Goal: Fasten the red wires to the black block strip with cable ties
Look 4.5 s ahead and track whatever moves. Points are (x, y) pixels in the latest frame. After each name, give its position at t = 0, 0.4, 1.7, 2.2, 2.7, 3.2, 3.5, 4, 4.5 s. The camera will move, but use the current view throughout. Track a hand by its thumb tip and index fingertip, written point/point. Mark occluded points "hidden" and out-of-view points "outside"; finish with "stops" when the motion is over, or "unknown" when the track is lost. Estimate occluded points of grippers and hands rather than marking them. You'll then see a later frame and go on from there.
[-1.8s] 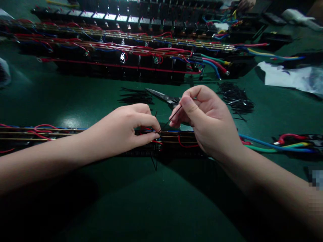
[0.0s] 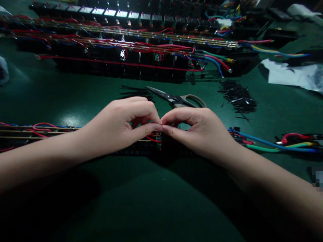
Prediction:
black block strip with red wires: (121, 151) (120, 142) (120, 143) (120, 144) (120, 150) stops
black cable tie: (161, 124) (162, 124) (164, 123) (162, 130) stops
left hand: (155, 124)/(156, 128) (161, 145)/(159, 150) (164, 146)/(158, 150) (159, 135)/(157, 142) (159, 133)/(155, 141) (160, 135)/(154, 141) (160, 133)/(154, 140) stops
right hand: (159, 126)/(159, 130) (161, 125)/(163, 128) (164, 127)/(164, 128) (163, 129)/(163, 132) (164, 133)/(163, 137) (164, 135)/(161, 138) (164, 132)/(162, 137) (163, 130)/(161, 136) (162, 130)/(162, 133)

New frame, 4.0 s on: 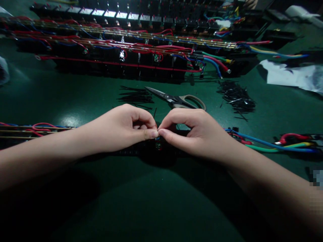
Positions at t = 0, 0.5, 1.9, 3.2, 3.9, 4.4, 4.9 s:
black block strip with red wires: (119, 149) (119, 149) (119, 149) (119, 149) (120, 144) (120, 140) (120, 140)
black cable tie: (158, 131) (159, 130) (160, 130) (160, 129) (165, 132) (168, 127) (168, 126)
left hand: (159, 132)/(152, 139) (160, 131)/(153, 138) (160, 130)/(153, 137) (159, 130)/(155, 136) (160, 149)/(161, 145) (161, 144)/(159, 144) (159, 137)/(161, 135)
right hand: (162, 130)/(160, 136) (161, 130)/(160, 133) (164, 131)/(162, 135) (169, 126)/(164, 129) (160, 136)/(160, 132) (169, 123)/(169, 122) (169, 121)/(169, 121)

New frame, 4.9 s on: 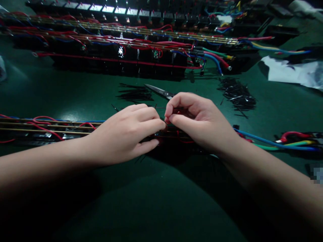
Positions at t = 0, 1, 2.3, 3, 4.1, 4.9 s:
black cable tie: (167, 123) (159, 129) stops
left hand: (158, 134)/(161, 133) (152, 125)/(157, 131) (158, 136)/(154, 141) (159, 132)/(154, 138) (158, 131)/(154, 135) (157, 132)/(152, 135)
right hand: (169, 118)/(168, 118) (158, 130)/(157, 131) (160, 128)/(158, 130) (158, 125)/(160, 128) (163, 129)/(159, 129) (162, 129)/(158, 129)

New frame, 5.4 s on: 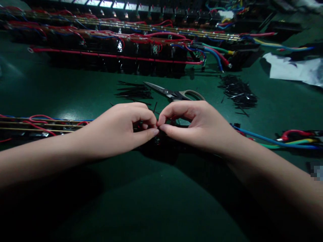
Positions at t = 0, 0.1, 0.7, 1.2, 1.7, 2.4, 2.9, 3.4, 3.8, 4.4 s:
black cable tie: (158, 127) (159, 127) (160, 127) (160, 126) (159, 126) (159, 125) (164, 115) (164, 116) (162, 115) (161, 122)
left hand: (157, 129)/(152, 133) (157, 128)/(152, 133) (157, 128)/(150, 135) (156, 128)/(151, 135) (158, 129)/(151, 135) (160, 129)/(153, 134) (158, 129)/(150, 135) (157, 129)/(150, 135) (157, 126)/(145, 134) (159, 125)/(149, 131)
right hand: (164, 127)/(158, 129) (165, 127)/(159, 129) (165, 125)/(160, 128) (164, 124)/(160, 127) (164, 125)/(160, 126) (162, 125)/(160, 126) (160, 125)/(177, 124) (162, 128)/(181, 127) (162, 129)/(182, 130) (165, 124)/(186, 127)

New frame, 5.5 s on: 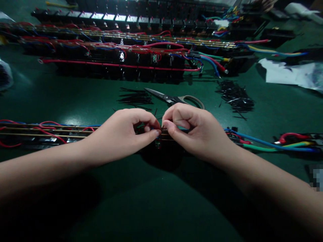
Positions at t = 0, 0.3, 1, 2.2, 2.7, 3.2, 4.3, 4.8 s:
black cable tie: (163, 127) (163, 129) (168, 119) stops
left hand: (159, 130)/(157, 135) (155, 137)/(157, 140) (157, 143)/(155, 147) (149, 149)/(153, 157) unknown
right hand: (167, 123)/(186, 132) (167, 123)/(190, 131) (171, 114)/(172, 106) (162, 131)/(156, 137) (157, 139)/(152, 133) (161, 140)/(158, 130) (174, 104)/(167, 107) (173, 109)/(167, 105)

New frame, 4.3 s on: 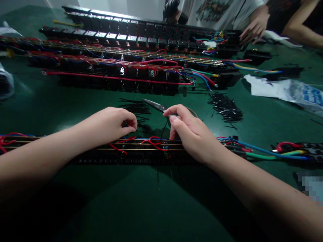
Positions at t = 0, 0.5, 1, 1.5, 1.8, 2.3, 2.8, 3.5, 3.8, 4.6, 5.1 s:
black block strip with red wires: (119, 151) (119, 151) (119, 151) (119, 151) (119, 151) (139, 152) (140, 148) (141, 149) (142, 149) (142, 153) (142, 153)
black cable tie: hidden (148, 117) (152, 123) (151, 126) (153, 125) (155, 130) (156, 125) (152, 132) (153, 131) (161, 132) (154, 138)
left hand: (134, 128)/(133, 130) (131, 116)/(131, 122) (134, 117)/(137, 123) (136, 118)/(138, 123) (134, 140)/(132, 131) (135, 149)/(138, 147) (149, 152)/(146, 141) (148, 152)/(145, 143) (150, 151)/(150, 141) (147, 139)/(148, 142) (146, 138)/(148, 142)
right hand: (169, 116)/(163, 117) (169, 119)/(163, 116) (160, 128)/(161, 125) (157, 129)/(158, 128) (159, 125)/(162, 125) (162, 130)/(164, 132) (162, 124)/(174, 125) (155, 137)/(158, 134) (159, 129)/(157, 131) (163, 119)/(160, 128) (157, 131)/(155, 138)

